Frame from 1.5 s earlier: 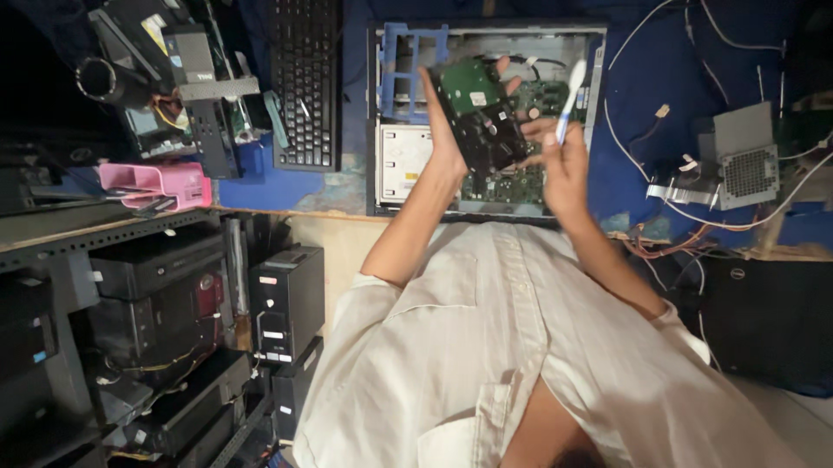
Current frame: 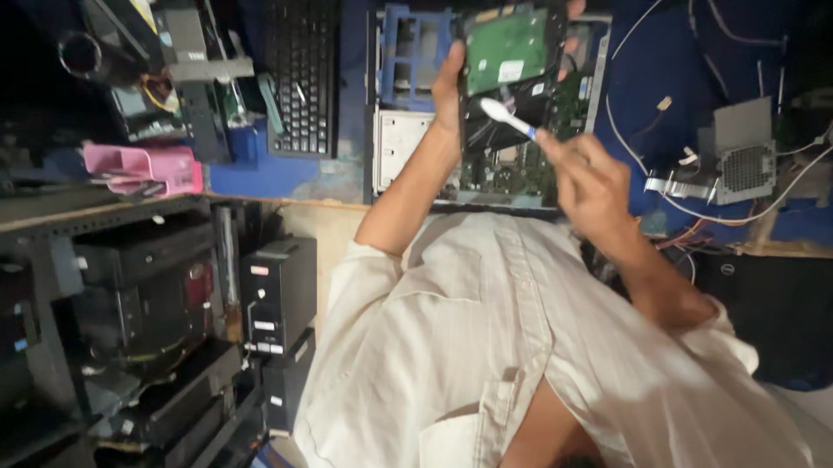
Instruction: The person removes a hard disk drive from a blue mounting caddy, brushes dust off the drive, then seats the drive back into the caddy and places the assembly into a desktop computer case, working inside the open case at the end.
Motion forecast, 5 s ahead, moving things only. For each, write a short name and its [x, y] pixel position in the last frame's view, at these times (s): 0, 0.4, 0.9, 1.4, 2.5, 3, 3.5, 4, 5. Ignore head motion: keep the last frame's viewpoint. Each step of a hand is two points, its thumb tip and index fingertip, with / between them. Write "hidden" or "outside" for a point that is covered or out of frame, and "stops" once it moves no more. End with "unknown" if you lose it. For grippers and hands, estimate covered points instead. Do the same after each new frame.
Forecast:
hard disk drive: [510, 75] [488, 67] [494, 68] [504, 75] [477, 57] [486, 63] [500, 71] [514, 100] [521, 104]
white and blue toothbrush: [534, 133] [538, 153] [556, 142] [546, 92] [525, 88] [531, 103] [576, 75] [578, 111] [591, 149]
left hand: [453, 54]/[531, 21] [417, 32]/outside [426, 34]/outside [443, 58]/outside [404, 55]/outside [413, 60]/outside [476, 143]/outside [506, 184]/[515, 5] [534, 185]/[516, 11]
right hand: [549, 161]/[528, 139] [567, 165]/[551, 149] [570, 159]/[561, 138] [573, 108]/[570, 80] [542, 118]/[535, 93] [546, 122]/[541, 93] [590, 100]/[587, 71] [604, 118]/[595, 92] [663, 153]/[614, 142]

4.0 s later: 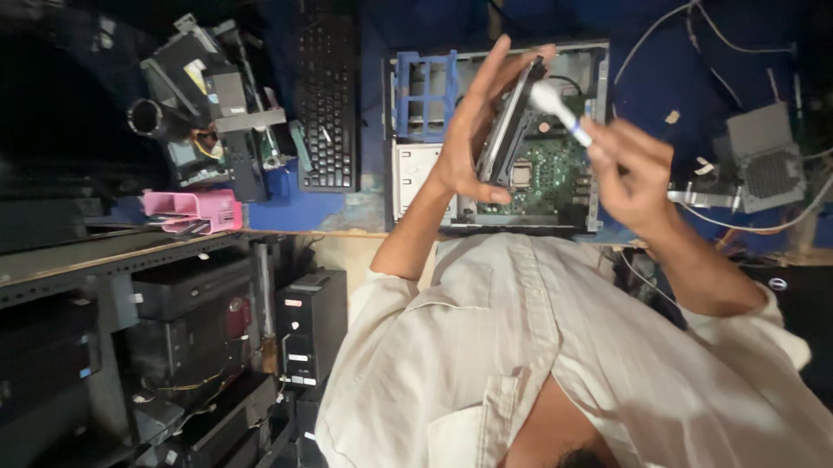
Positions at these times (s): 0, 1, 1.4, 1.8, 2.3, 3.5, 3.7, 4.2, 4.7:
hard disk drive: [512, 121] [519, 124] [508, 113] [501, 119] [496, 95] [482, 63] [479, 61] [490, 53] [512, 75]
white and blue toothbrush: [577, 127] [591, 161] [598, 170] [565, 112] [519, 159] [550, 120] [558, 113] [586, 95] [538, 138]
left hand: [512, 199]/[505, 38] [539, 198]/[505, 43] [503, 194]/[486, 35] [441, 146]/[494, 40] [428, 97]/[495, 25] [401, 39]/[461, 16] [406, 48]/[466, 19] [422, 49]/[480, 21] [512, 62]/[455, 37]
right hand: [602, 131]/[590, 108] [663, 159]/[612, 152] [619, 180]/[601, 164] [576, 156]/[568, 158] [546, 156]/[530, 140] [560, 149]/[554, 125] [566, 140]/[562, 115] [596, 121]/[595, 96] [561, 156]/[551, 132]

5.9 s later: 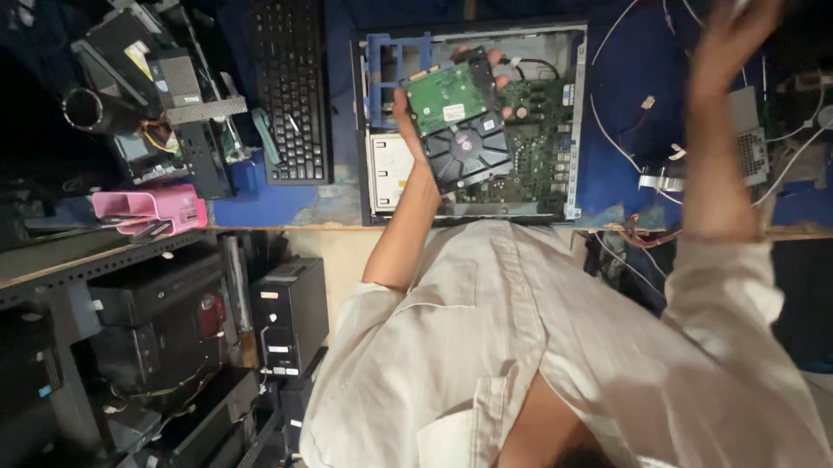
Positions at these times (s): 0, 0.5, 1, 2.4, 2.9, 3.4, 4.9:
hard disk drive: [457, 122] [436, 150] [441, 145] [460, 134] [479, 114] [485, 71] [464, 69]
white and blue toothbrush: hidden hidden hidden [524, 136] [546, 109] [553, 118] [507, 153]
left hand: [393, 90]/[463, 56] [377, 133]/[436, 89] [386, 122]/[443, 85] [404, 116]/[492, 58] [425, 86]/[504, 23] [419, 57]/outside [391, 42]/outside

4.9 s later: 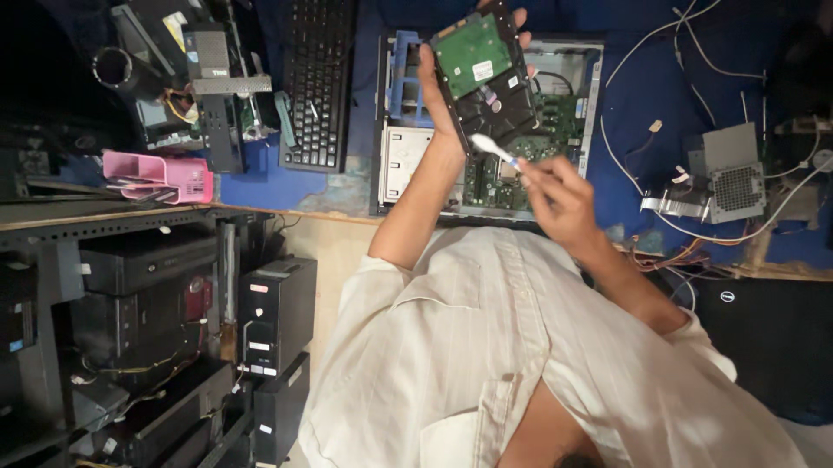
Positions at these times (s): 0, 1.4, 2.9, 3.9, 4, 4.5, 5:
hard disk drive: [483, 78] [493, 80] [526, 94] [533, 92] [532, 82] [500, 51] [503, 39]
white and blue toothbrush: [515, 162] [523, 130] [590, 99] [565, 74] [540, 121] [541, 106] [547, 116]
left hand: [418, 45]/[491, 3] [434, 46]/[496, 2] [448, 68]/[487, 62] [486, 95]/[501, 77] [482, 90]/[497, 73] [451, 79]/[448, 51] [450, 71]/[456, 40]
right hand: [536, 167]/[528, 149] [532, 157]/[525, 139] [565, 125]/[572, 120] [563, 126]/[549, 90] [555, 135]/[538, 101] [541, 143]/[534, 117] [547, 146]/[541, 119]

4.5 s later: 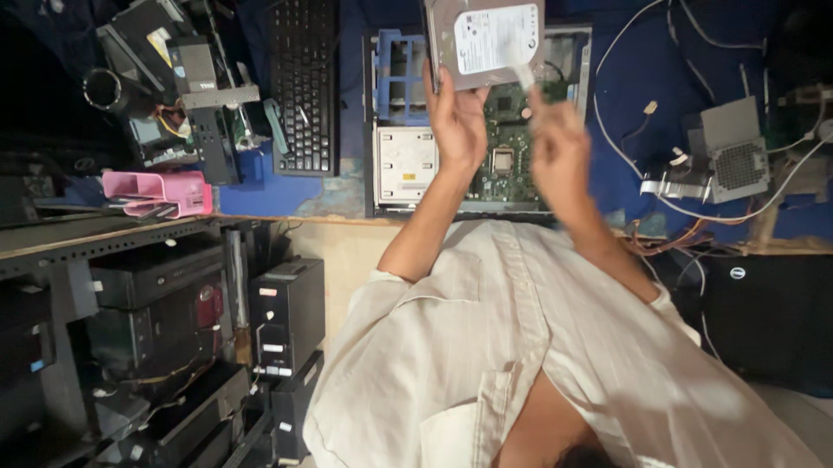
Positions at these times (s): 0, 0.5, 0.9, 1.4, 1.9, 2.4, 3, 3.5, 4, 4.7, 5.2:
hard disk drive: [487, 39] [489, 27] [518, 49] [498, 54] [522, 56] [492, 50] [511, 55] [457, 67] [516, 165] [586, 146] [542, 159]
white and blue toothbrush: [532, 94] [539, 102] [532, 40] [581, 50] [499, 107] [570, 92] [527, 52] [606, 103] [526, 158] [605, 137] [565, 136]
blue plastic drive caddy: [405, 77] [405, 77] [405, 77] [405, 77] [405, 77] [405, 77] [405, 77] [405, 77] [405, 77] [403, 80] [458, 92]
left hand: [439, 73]/[434, 43] [437, 64]/[441, 32] [463, 79]/[463, 47] [444, 80]/[444, 52] [462, 81]/[469, 53] [433, 77]/[439, 51] [453, 83]/[455, 58] [400, 89]/[418, 67] [495, 157]/[492, 149] [393, 90]/[370, 69] [430, 122]/[419, 82]
right hand: [535, 131]/[526, 105] [542, 134]/[534, 106] [551, 86]/[539, 45] [568, 104]/[560, 99] [526, 124]/[501, 95] [560, 134]/[557, 114] [532, 105]/[513, 71] [596, 129]/[598, 114] [500, 207]/[543, 142] [558, 162]/[599, 138] [525, 174]/[553, 142]

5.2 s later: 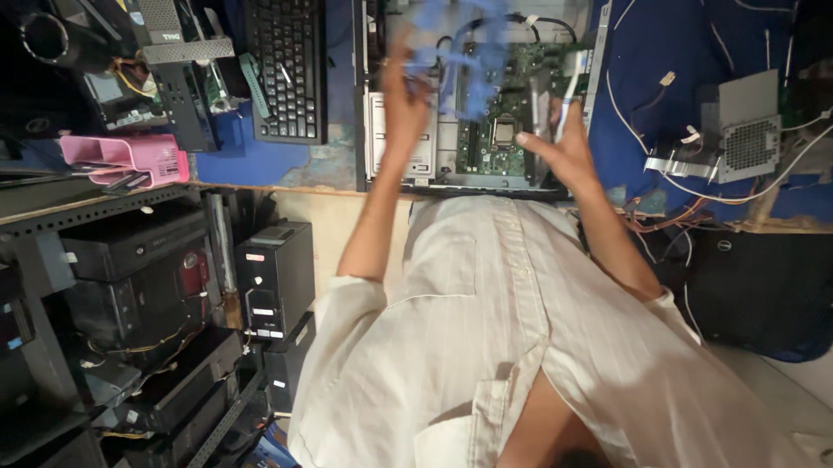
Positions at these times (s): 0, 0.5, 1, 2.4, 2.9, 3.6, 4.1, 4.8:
hard disk drive: [540, 124] [516, 106] [483, 128] [515, 107] [543, 98] [539, 68] [537, 116] [502, 89]
white and blue toothbrush: [568, 100] [537, 95] [681, 51] [633, 70] stops
blue plastic drive caddy: [458, 55] [474, 90] [475, 69] [484, 35] [511, 31] [518, 56] [541, 93] [503, 84]
left hand: [422, 80]/[411, 33] [483, 120]/[477, 104] [458, 122]/[459, 123] [487, 106]/[475, 91] [456, 78]/[434, 38] [486, 112]/[475, 48] [527, 143]/[509, 75] [488, 82]/[500, 72]
right hand: [522, 140]/[553, 106] [490, 134]/[541, 85] [650, 54]/[654, 58] [508, 128]/[522, 91] [569, 93]/[558, 83] [578, 63]/[569, 57] [570, 125]/[583, 72] [497, 159]/[535, 68]

